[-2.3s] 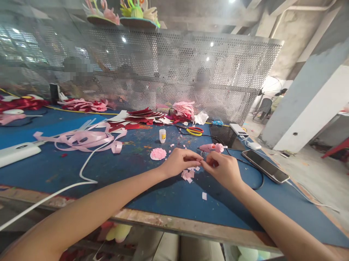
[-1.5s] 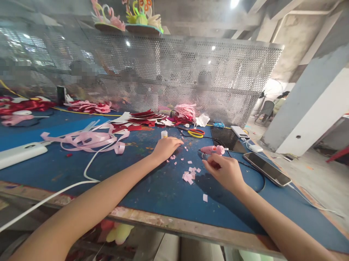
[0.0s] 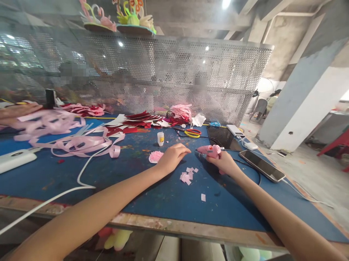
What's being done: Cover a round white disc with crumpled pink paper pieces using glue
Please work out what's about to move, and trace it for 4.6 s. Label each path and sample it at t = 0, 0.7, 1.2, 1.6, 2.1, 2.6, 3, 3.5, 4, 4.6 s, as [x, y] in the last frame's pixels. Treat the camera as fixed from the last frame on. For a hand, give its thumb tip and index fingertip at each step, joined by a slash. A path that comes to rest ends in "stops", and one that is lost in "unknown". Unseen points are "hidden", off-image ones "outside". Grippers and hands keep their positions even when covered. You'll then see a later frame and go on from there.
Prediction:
small pink paper piece: [190, 152] [188, 154] [185, 149] [186, 149] [186, 149] [187, 148] [187, 150] [195, 158] [196, 163] [195, 163]
left hand: [187, 153]/[192, 154] [189, 156]/[188, 150] [185, 149]/[177, 142] [186, 149]/[177, 142] [187, 150]/[178, 142] [188, 149]/[178, 142] [188, 150]/[179, 143] [195, 158]/[186, 147] [197, 163]/[190, 151] [197, 162]/[189, 151]
right hand: [207, 158]/[214, 163] [208, 158]/[207, 161] [203, 158]/[211, 162] [202, 160]/[210, 163] [201, 160]/[208, 164] [202, 160]/[206, 161] [206, 153]/[212, 150] [203, 163]/[201, 163] [200, 165]/[198, 167] [198, 168]/[198, 162]

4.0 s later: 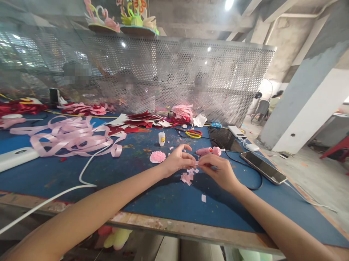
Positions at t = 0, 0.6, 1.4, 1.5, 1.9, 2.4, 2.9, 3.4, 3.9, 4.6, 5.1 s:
small pink paper piece: [197, 164] [196, 164] [197, 162] [197, 163] [197, 164] [197, 164] [198, 166] [197, 171] [197, 172] [199, 157] [193, 153]
left hand: [198, 164]/[191, 151] [198, 163]/[190, 151] [198, 165]/[191, 153] [198, 165]/[191, 153] [198, 164]/[191, 153] [198, 165]/[191, 154] [197, 166]/[192, 154] [193, 172]/[196, 160] [195, 173]/[194, 166] [201, 161]/[204, 146] [194, 153]/[193, 152]
right hand: [201, 165]/[199, 168] [199, 168]/[199, 163] [200, 165]/[201, 161] [200, 165]/[202, 160] [200, 166]/[202, 159] [200, 165]/[202, 158] [199, 167]/[201, 161] [202, 172]/[197, 160] [202, 173]/[195, 160] [204, 159]/[209, 146] [206, 155]/[210, 152]

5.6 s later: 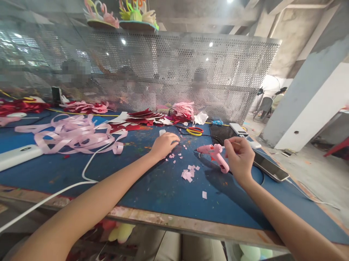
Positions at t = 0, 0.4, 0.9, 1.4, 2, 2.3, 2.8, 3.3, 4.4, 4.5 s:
small pink paper piece: hidden hidden [197, 167] [188, 147] [185, 145] [186, 145] [188, 146] [188, 146] [195, 157] [196, 158]
left hand: [179, 141]/[180, 144] [197, 163]/[198, 163] [200, 166]/[198, 169] [190, 146]/[187, 145] [187, 144]/[180, 137] [187, 144]/[180, 137] [189, 146]/[180, 137] [189, 146]/[180, 137] [197, 157]/[189, 143] [198, 158]/[189, 144]
right hand: [226, 142]/[228, 143] [231, 138]/[232, 141] [225, 139]/[226, 140] [206, 157]/[204, 154] [205, 155]/[205, 154] [204, 156]/[210, 159] [203, 157]/[212, 160] [203, 158]/[210, 161] [202, 160]/[201, 158] [199, 162]/[198, 159]

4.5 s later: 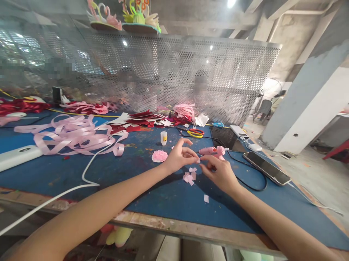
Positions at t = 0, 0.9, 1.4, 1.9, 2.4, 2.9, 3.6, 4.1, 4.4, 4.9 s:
small pink paper piece: [198, 160] [200, 161] [200, 161] [201, 160] [201, 160] [201, 161] [200, 164] [200, 164] [200, 164] [199, 168]
left hand: [200, 161]/[191, 146] [201, 164]/[194, 150] [201, 164]/[194, 150] [201, 164]/[195, 150] [200, 166]/[195, 151] [201, 163]/[195, 151] [197, 165]/[198, 158] [197, 166]/[196, 159] [197, 166]/[195, 158] [196, 168]/[199, 165]
right hand: [201, 164]/[200, 161] [204, 163]/[204, 165] [205, 163]/[204, 166] [205, 163]/[204, 165] [205, 163]/[204, 165] [204, 164]/[204, 166] [204, 165]/[203, 167] [204, 164]/[203, 166] [203, 164]/[202, 166] [204, 167]/[202, 170]

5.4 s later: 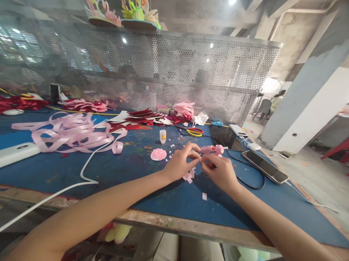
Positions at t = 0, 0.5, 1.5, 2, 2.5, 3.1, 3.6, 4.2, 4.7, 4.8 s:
pink hot glue gun: [213, 149] [213, 149] [213, 149] [213, 149] [213, 149] [214, 149] [209, 155] stops
small pink paper piece: hidden hidden hidden [192, 168] [188, 154] [186, 147] stops
left hand: [198, 163]/[200, 154] [197, 156]/[197, 156] [190, 157]/[191, 159] [192, 168]/[190, 169] [193, 151]/[189, 152] [189, 149]/[186, 145] [188, 147]/[180, 140] [189, 148]/[181, 141] stops
right hand: [204, 162]/[202, 165] [203, 159]/[209, 163] [215, 152]/[215, 156] [233, 139]/[235, 139] unknown

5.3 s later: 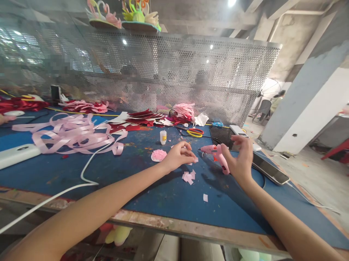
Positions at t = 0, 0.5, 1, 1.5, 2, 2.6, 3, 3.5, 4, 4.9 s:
small pink paper piece: [196, 159] [198, 164] [200, 161] [199, 162] [199, 167] [199, 171] [198, 170] [204, 162] [190, 147] hidden
left hand: [198, 160]/[189, 150] [199, 164]/[191, 153] [200, 165]/[192, 153] [199, 165]/[193, 154] [194, 168]/[194, 163] [195, 171]/[195, 170] [196, 170]/[197, 169] [200, 167]/[211, 161] [190, 146]/[191, 149] [183, 151]/[188, 152]
right hand: [221, 147]/[228, 141] [200, 166]/[199, 166] [202, 164]/[201, 166] [201, 165]/[201, 167] [202, 170]/[202, 172] [204, 170]/[205, 177] [203, 169]/[204, 175] [206, 162]/[209, 168] [207, 159]/[208, 163] [218, 155]/[215, 151]

